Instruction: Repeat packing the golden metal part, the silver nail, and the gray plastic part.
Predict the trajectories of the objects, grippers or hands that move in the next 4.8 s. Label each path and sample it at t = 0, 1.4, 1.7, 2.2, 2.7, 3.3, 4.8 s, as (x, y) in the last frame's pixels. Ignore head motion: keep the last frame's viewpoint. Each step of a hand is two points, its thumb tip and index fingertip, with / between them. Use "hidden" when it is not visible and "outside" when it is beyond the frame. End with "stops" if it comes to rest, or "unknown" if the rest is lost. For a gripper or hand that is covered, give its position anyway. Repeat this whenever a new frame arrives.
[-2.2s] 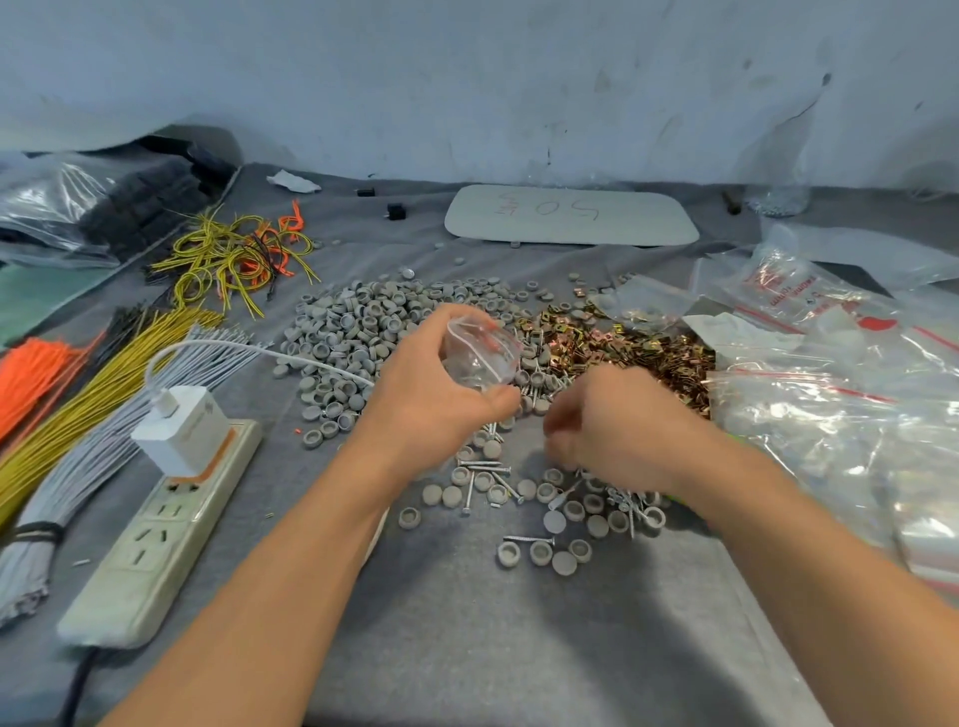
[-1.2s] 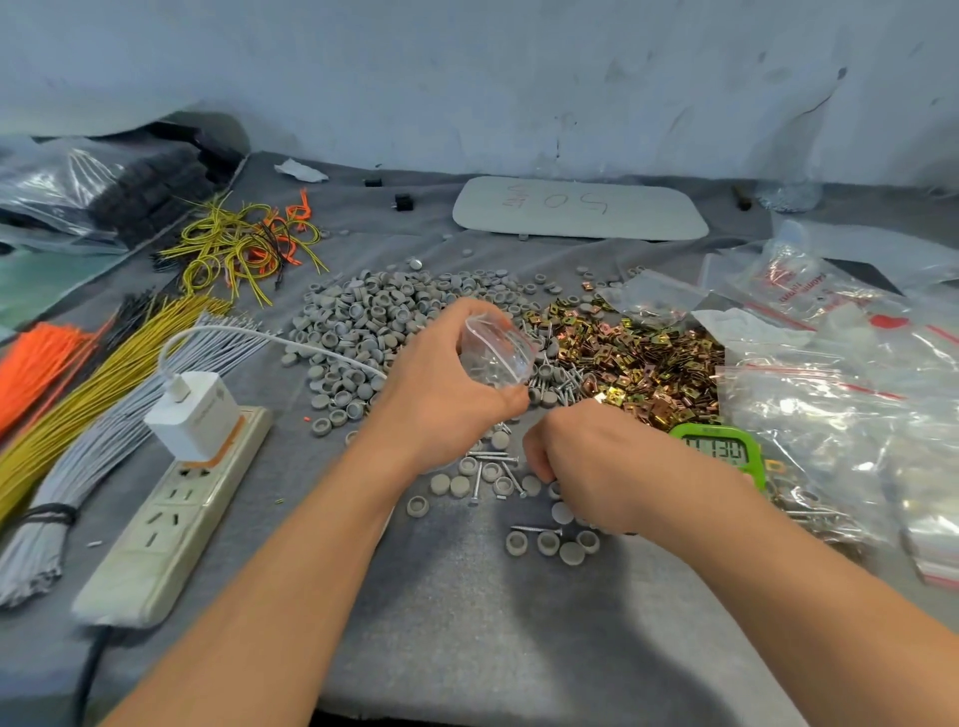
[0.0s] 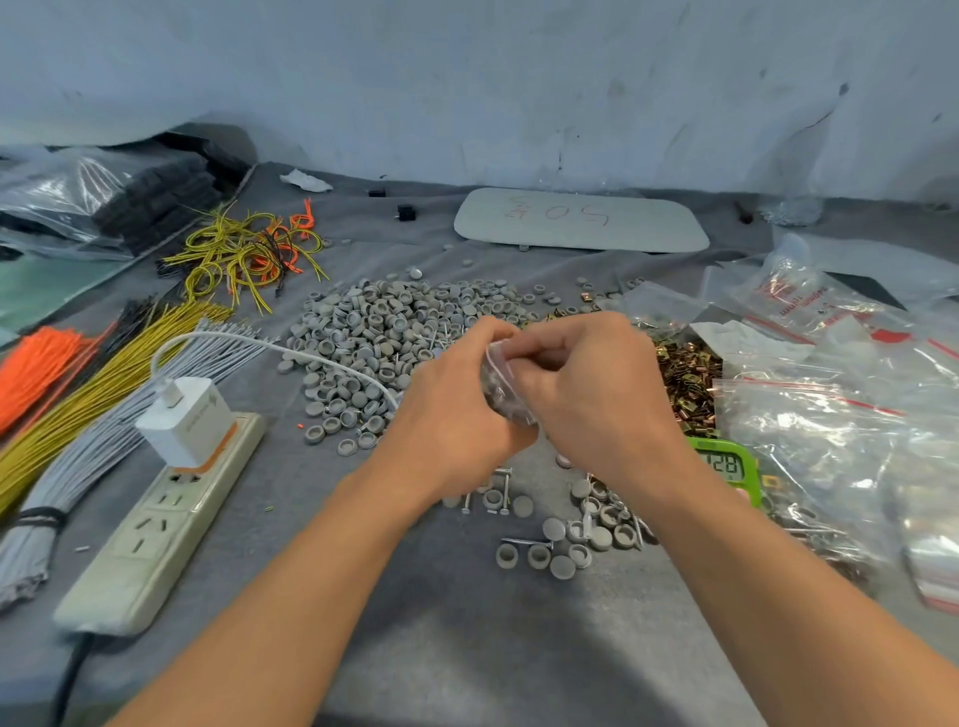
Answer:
small clear zip bag: (505, 387) (462, 334) (467, 344) (490, 377) (481, 370) (485, 377) (525, 351)
left hand: (534, 422)/(534, 354) (497, 373)/(482, 306) (498, 384)/(485, 309) (513, 405)/(511, 332) (492, 395)/(491, 331) (499, 400)/(497, 340) (555, 409)/(531, 316)
right hand: (505, 361)/(486, 356) (514, 485)/(504, 482) (525, 498)/(514, 485) (525, 475)/(511, 470) (559, 490)/(535, 496) (531, 492)/(524, 505) (555, 344)/(541, 364)

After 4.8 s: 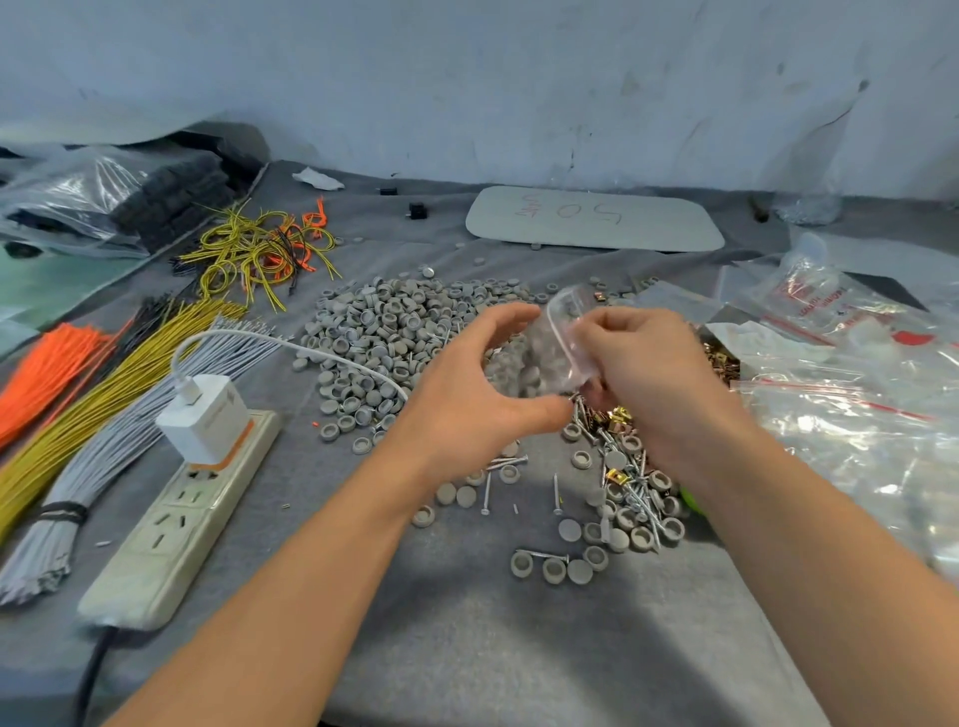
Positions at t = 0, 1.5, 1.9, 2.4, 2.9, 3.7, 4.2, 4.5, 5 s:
small clear zip bag: (542, 351) (455, 325) (459, 339) (456, 345) (487, 379) (513, 386) (519, 376) (523, 365) (528, 377)
bunch of silver nails: hidden hidden hidden hidden (553, 359) (532, 371) hidden hidden hidden
left hand: (574, 410)/(549, 315) (500, 365)/(491, 321) (491, 375)/(467, 326) (479, 380)/(460, 333) (496, 420)/(493, 360) (536, 427)/(544, 360) (543, 424)/(551, 362) (555, 411)/(545, 328) (545, 450)/(537, 293)
right hand: (572, 344)/(559, 364) (577, 375)/(543, 382) (532, 401)/(502, 388) (541, 390)/(532, 398) (553, 344)/(556, 343) (559, 387)/(529, 359) (560, 352)/(555, 329) (575, 334)/(574, 326) (555, 385)/(526, 382)

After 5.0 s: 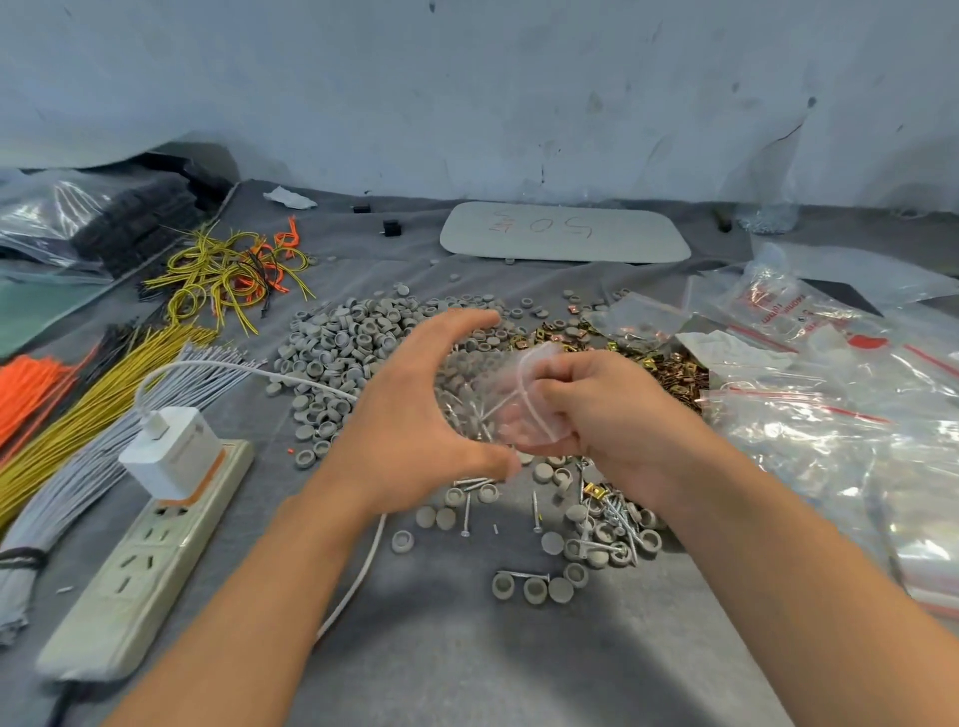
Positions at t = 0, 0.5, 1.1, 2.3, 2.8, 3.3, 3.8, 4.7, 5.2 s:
small clear zip bag: (502, 397) (501, 398) (499, 397) (501, 388) (498, 393) (499, 380) (506, 382) (487, 421) (445, 402)
left hand: (521, 470)/(507, 315) (460, 433)/(474, 373) (449, 451)/(478, 381) (479, 432)/(489, 377) (495, 411)/(489, 391) (485, 422)/(490, 370) (485, 465)/(495, 374) (513, 443)/(502, 360) (471, 383)/(483, 387)
right hand: (530, 403)/(500, 402) (533, 411)/(513, 403) (536, 404)/(520, 400) (511, 420)/(514, 405) (502, 436)/(500, 439) (511, 394)/(500, 401) (529, 382)/(518, 392) (486, 394)/(492, 401) (538, 311)/(524, 330)

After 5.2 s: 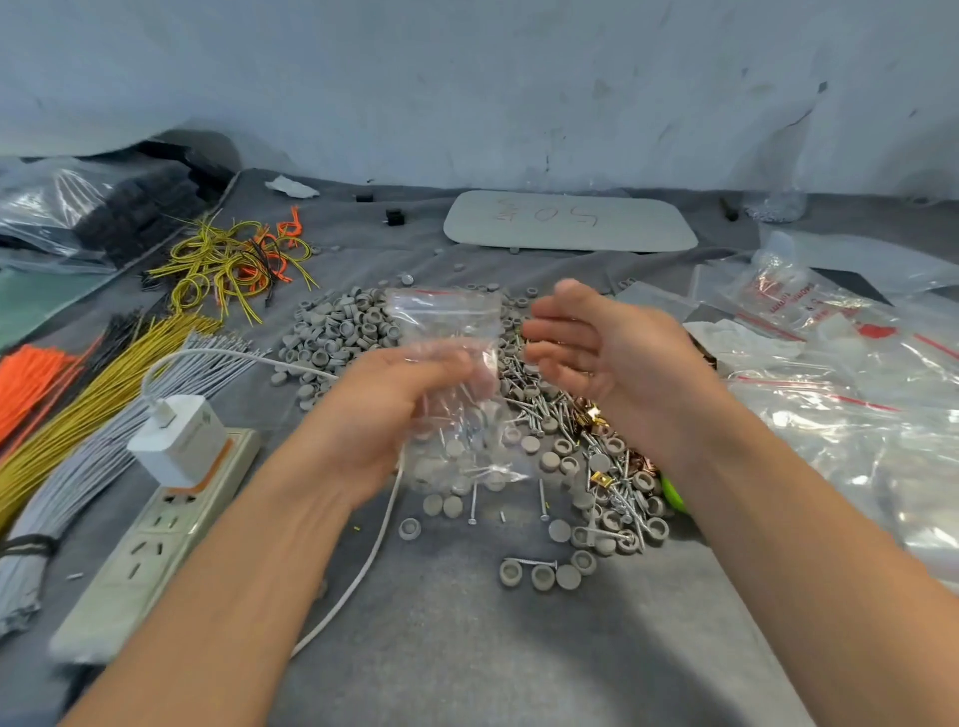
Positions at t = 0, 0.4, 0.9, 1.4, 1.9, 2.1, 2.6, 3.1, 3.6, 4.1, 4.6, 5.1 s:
small clear zip bag: (453, 390) (445, 387) (445, 399) (444, 400) (446, 403) (447, 403) (461, 401) (457, 404) (506, 414) (501, 420) (521, 388) (503, 391)
silver nail: (542, 499) hidden hidden hidden hidden hidden hidden (519, 404) (540, 409) hidden hidden hidden
left hand: (479, 371)/(491, 376) (449, 396)/(467, 391) (445, 405)/(455, 404) (444, 409)/(452, 413) (455, 413)/(458, 412) (452, 412)/(453, 414) (465, 410)/(469, 414) (468, 413)/(477, 397) (535, 429)/(532, 420) (516, 404)/(534, 377) (515, 393)/(518, 356) (483, 329)/(467, 308)
right hand: (546, 298)/(532, 318) (533, 484)/(553, 479) (525, 461)/(503, 465) (509, 456)/(496, 463) (517, 475)/(507, 474) (545, 478)/(524, 471) (540, 464)/(533, 466) (542, 457)/(549, 452) (514, 417)/(537, 421) (527, 348)/(537, 385) (554, 345)/(562, 375) (539, 346)/(545, 374)

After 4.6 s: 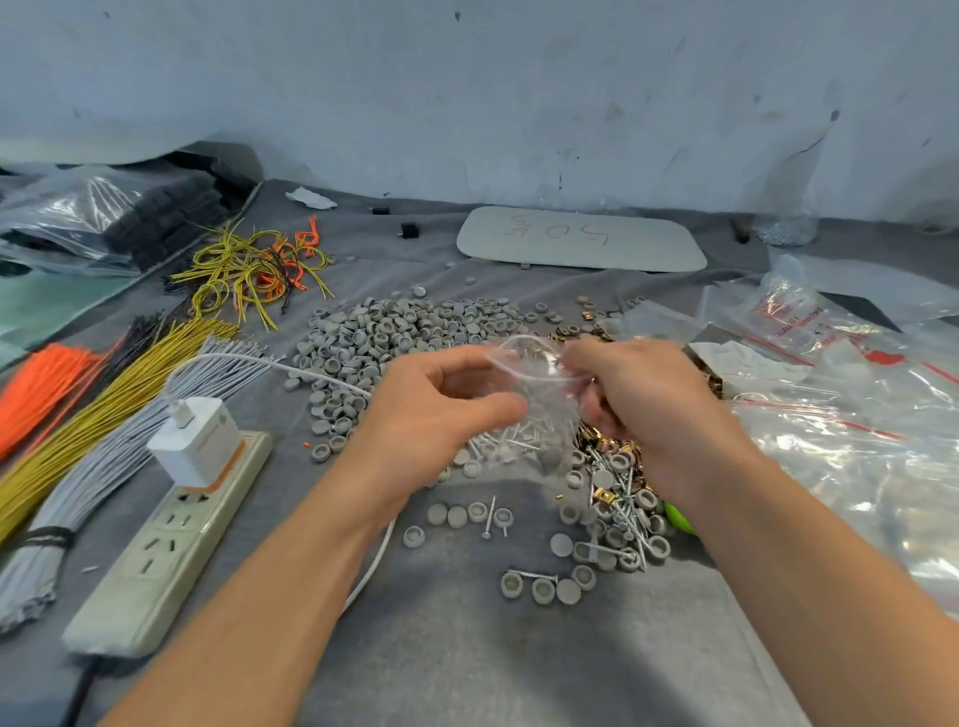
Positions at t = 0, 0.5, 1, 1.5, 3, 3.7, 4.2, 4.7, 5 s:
small clear zip bag: (527, 402) (510, 404) (492, 419) (485, 353) (427, 412) (529, 438) (528, 447) (530, 445) (528, 456)
golden metal clips: hidden hidden hidden hidden (594, 431) (648, 407) (574, 392) (568, 398) (561, 414)
left hand: (522, 407)/(526, 371) (492, 344)/(478, 323) (485, 369)/(492, 343) (440, 333)/(428, 294) (584, 405)/(595, 390) (533, 389)/(539, 395) (557, 408)/(559, 383) (516, 388)/(529, 376) (548, 416)/(571, 400)
right hand: (561, 361)/(568, 390) (546, 361)/(551, 389) (506, 395)/(524, 411) (529, 343)/(514, 391) (613, 378)/(563, 393) (636, 405)/(616, 385) (592, 381)/(595, 368) (564, 418)/(561, 414) (552, 435)/(566, 424)

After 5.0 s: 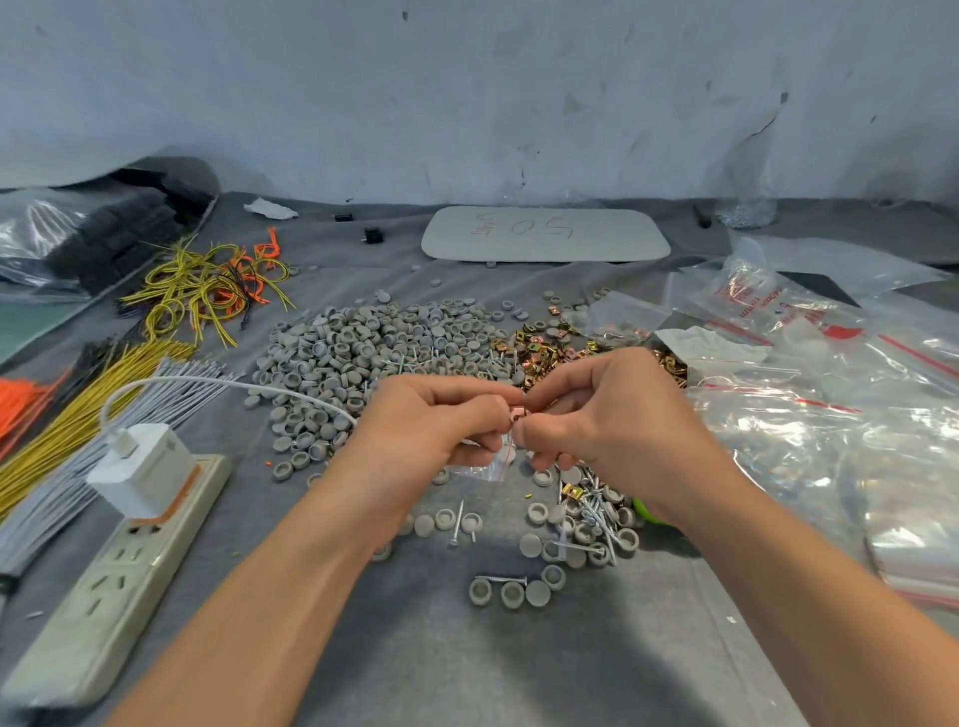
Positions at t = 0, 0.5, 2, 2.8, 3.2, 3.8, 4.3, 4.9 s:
small clear zip bag: (487, 459) (492, 453) (499, 452) (499, 445) (499, 428) (447, 393) (477, 430) (368, 448)
left hand: (505, 417)/(526, 399) (514, 401)/(524, 388) (500, 414)/(509, 436) (505, 386)/(509, 328) (494, 430)/(487, 417) (413, 373)/(405, 338) (453, 402)/(471, 397) (535, 407)/(540, 380)
right hand: (511, 436)/(524, 423) (519, 417)/(524, 399) (521, 419)/(516, 432) (533, 399)/(516, 412) (522, 417)/(511, 440) (485, 367)/(460, 369) (569, 419)/(558, 414) (568, 415)/(563, 408)

